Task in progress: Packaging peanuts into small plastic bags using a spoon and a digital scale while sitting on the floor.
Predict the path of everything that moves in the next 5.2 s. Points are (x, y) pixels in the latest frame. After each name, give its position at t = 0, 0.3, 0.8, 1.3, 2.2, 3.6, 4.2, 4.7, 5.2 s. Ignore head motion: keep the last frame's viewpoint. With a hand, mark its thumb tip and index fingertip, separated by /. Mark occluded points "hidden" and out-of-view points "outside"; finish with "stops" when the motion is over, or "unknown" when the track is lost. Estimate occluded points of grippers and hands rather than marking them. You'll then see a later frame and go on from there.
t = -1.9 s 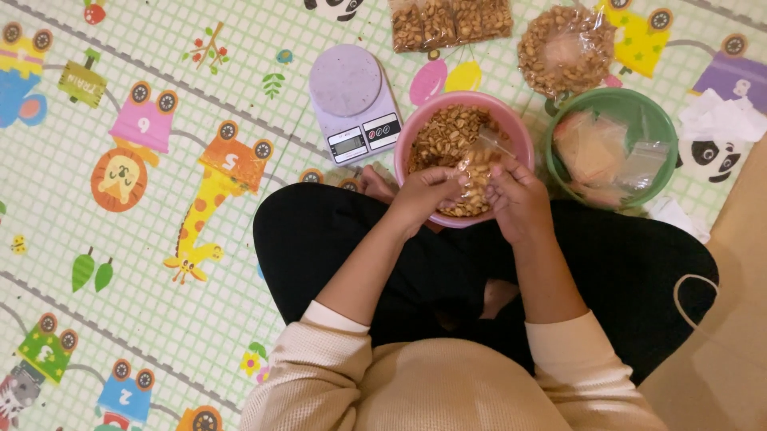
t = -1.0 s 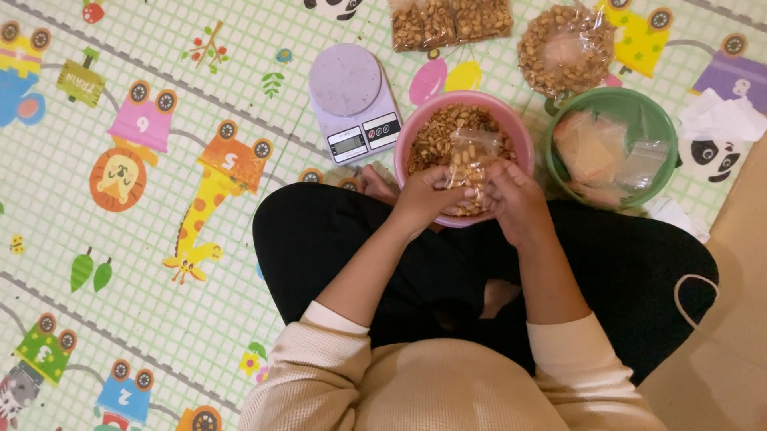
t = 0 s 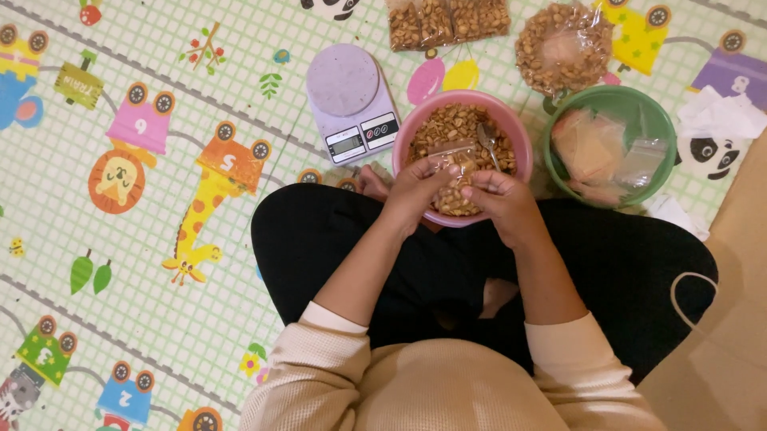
small plastic bag full of peanuts: (455, 176) (453, 175) (448, 171) (450, 182) (487, 16) outside (473, 12) stops
left hand: (458, 169)/(453, 165) (452, 166)/(449, 163) (444, 153)/(441, 159) (446, 159)/(449, 162) (446, 148)/(451, 145) (422, 139)/(426, 129) (390, 137)/(386, 124) (384, 146)/(381, 134) (393, 150)/(388, 132)
right hand: (462, 189)/(468, 178) (461, 189)/(470, 171) (466, 189)/(469, 175) (457, 182)/(463, 168) (489, 12)/(494, 14) outside (491, 166)/(489, 157) (503, 195)/(501, 189) (486, 189)/(489, 182)

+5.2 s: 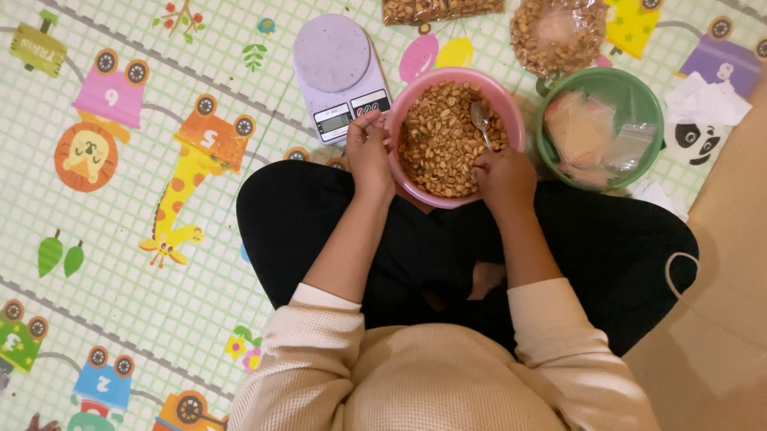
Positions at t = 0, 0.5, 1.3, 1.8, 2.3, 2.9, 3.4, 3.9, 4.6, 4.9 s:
small clear zip bag with a few peanuts: hidden hidden hidden hidden hidden hidden (557, 27) (556, 6) (438, 160) (450, 172)
left hand: (385, 132)/(380, 113) (386, 134)/(381, 113) (385, 130)/(386, 115) (386, 136)/(383, 119) (386, 134)/(386, 118) (392, 120)/(396, 114) (395, 121)/(401, 114) (401, 125)/(403, 118) (448, 155)/(443, 145) (453, 174)/(455, 163)
right hand: (476, 173)/(480, 165) (471, 170)/(481, 165) (549, 399)/(554, 400) (593, 429)/(576, 415) (494, 113)/(493, 102) (568, 45)/(572, 42) (561, 41)/(571, 46) (555, 12)/(556, 13) (438, 172)/(439, 155) (460, 185)/(464, 167)

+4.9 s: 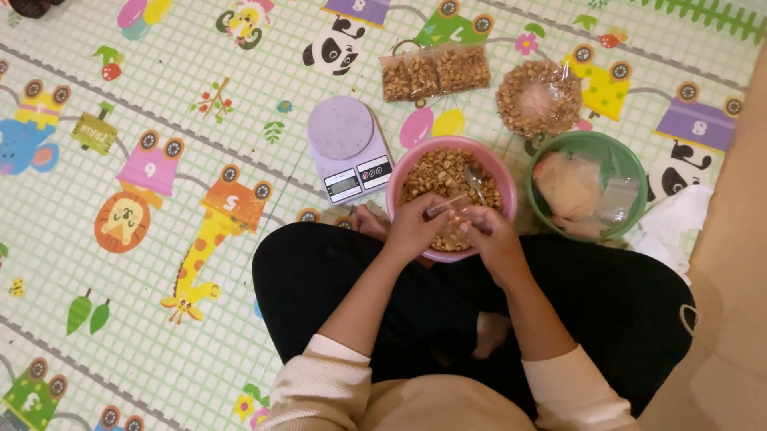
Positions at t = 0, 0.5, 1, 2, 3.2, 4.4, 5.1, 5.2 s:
small clear zip bag with a few peanuts: (449, 217) (357, 126) (342, 133) (338, 127) (336, 126) (463, 247) (460, 238) (461, 238)
left hand: (451, 217)/(452, 208) (343, 124)/(341, 124) (323, 133)/(321, 134) (303, 127)/(283, 137) (311, 140)/(314, 144) (455, 240)/(467, 218) (460, 227)/(456, 221) (458, 227)/(459, 221)
right hand: (459, 227)/(462, 211) (475, 206)/(478, 195) (459, 206)/(460, 193) (456, 202)/(454, 192) (458, 204)/(458, 193) (469, 247)/(468, 244) (463, 238)/(467, 237) (463, 239)/(468, 239)

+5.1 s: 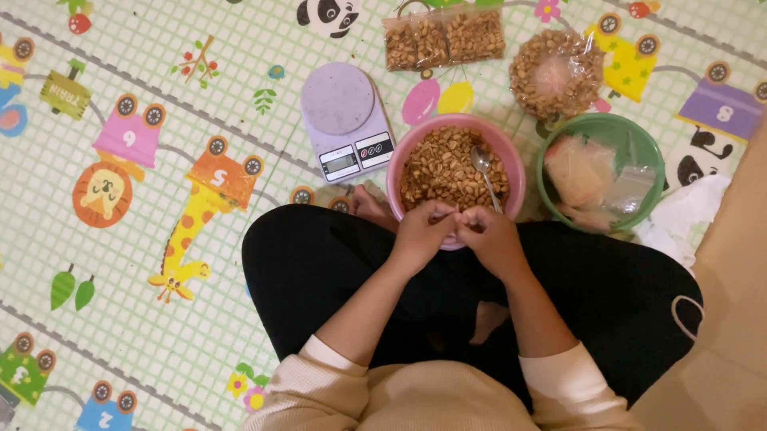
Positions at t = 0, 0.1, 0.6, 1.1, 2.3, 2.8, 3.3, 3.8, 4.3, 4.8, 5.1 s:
small clear zip bag with a few peanuts: (455, 227) (456, 227) (458, 222) (462, 226) (470, 224) (477, 227) (422, 181) (412, 177) (408, 180) (394, 186) (390, 184)
green bowl of empty plastic bags: (600, 172) (600, 172) (600, 172) (600, 172) (600, 172) (600, 172) (600, 172) (597, 168) (581, 151) (583, 159) (583, 159)
left hand: (456, 217)/(452, 210) (454, 217)/(456, 210) (455, 217)/(456, 210) (460, 215)/(464, 229) (475, 232)/(470, 191) (490, 245)/(490, 203) (443, 188)/(421, 163) (423, 185)/(414, 165) (419, 185)/(406, 169) (408, 177)/(395, 172) (406, 175)/(388, 167)
right hand: (458, 229)/(463, 227) (458, 230)/(464, 230) (458, 222)/(463, 217) (465, 224)/(462, 216) (480, 216)/(469, 214) (482, 230)/(490, 217) (502, 205)/(536, 170) (623, 177)/(631, 183) (613, 166)/(619, 175) (506, 207)/(518, 222) (501, 212)/(508, 230)

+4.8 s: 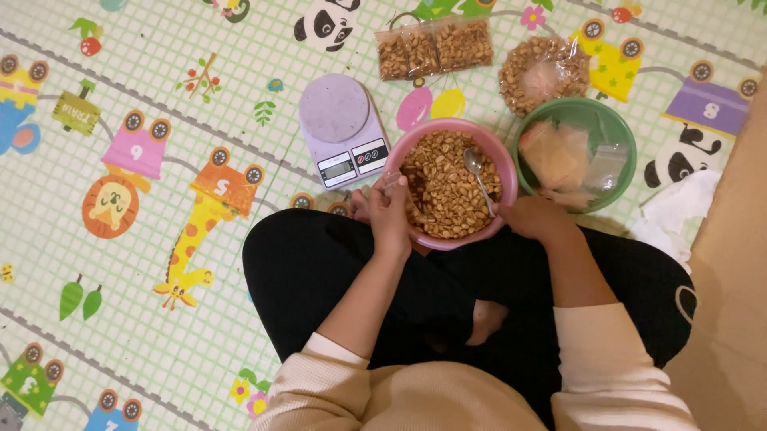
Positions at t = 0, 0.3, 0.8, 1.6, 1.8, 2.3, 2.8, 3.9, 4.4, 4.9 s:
small clear zip bag with a few peanuts: (392, 187) (389, 185) (381, 189) (336, 423) outside outside (343, 411) (359, 218) (381, 177) (371, 198)
pink bowl of peanuts: (451, 183) (446, 180) (443, 175) (443, 175) (443, 175) (443, 175) (443, 175) (449, 182) (444, 191) (441, 200)
left hand: (405, 177)/(393, 173) (403, 174)/(386, 169) (388, 182)/(373, 172) outside/(337, 383) outside/(345, 411) outside/(355, 405) (358, 430)/(347, 380) (372, 225)/(354, 197) (361, 173)/(384, 146) (352, 209)/(372, 176)
right hand: (500, 206)/(513, 222) (495, 211)/(503, 230) (512, 202)/(513, 220) (402, 261)/(413, 255) (414, 264)/(413, 237) (492, 307)/(511, 265) (639, 260)/(635, 274) (485, 220)/(498, 207) (478, 225)/(493, 214) (488, 229)/(502, 210)

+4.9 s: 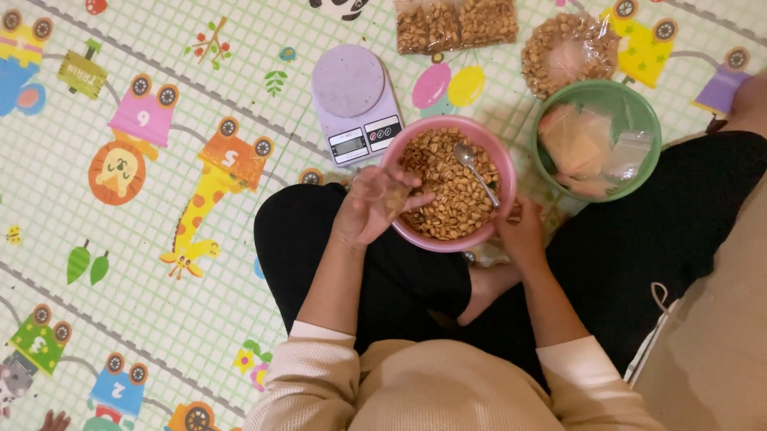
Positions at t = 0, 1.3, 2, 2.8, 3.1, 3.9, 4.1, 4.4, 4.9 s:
small clear zip bag with a few peanuts: (376, 190) (399, 169) (403, 170) (405, 172) (405, 171) (428, 175) (440, 185) (443, 191) (444, 195)
metal spoon: (475, 171) (449, 189) (442, 200) (447, 206) (447, 207) (499, 195) (517, 190) (515, 191) (479, 194)
left hand: (356, 202)/(378, 166) (416, 184)/(397, 151) (417, 184)/(401, 150) (421, 185)/(406, 151) (421, 185)/(405, 150) (451, 195)/(433, 154) (463, 204)/(451, 162) (463, 212)/(455, 170) (462, 212)/(455, 170)
right hand: (497, 216)/(511, 197) (481, 196)/(472, 191) (466, 194)/(458, 194) (476, 197)/(467, 198) (471, 196)/(467, 204) (545, 196)/(533, 193) (570, 192)/(556, 189) (568, 190)/(555, 189) (520, 194)/(509, 194)

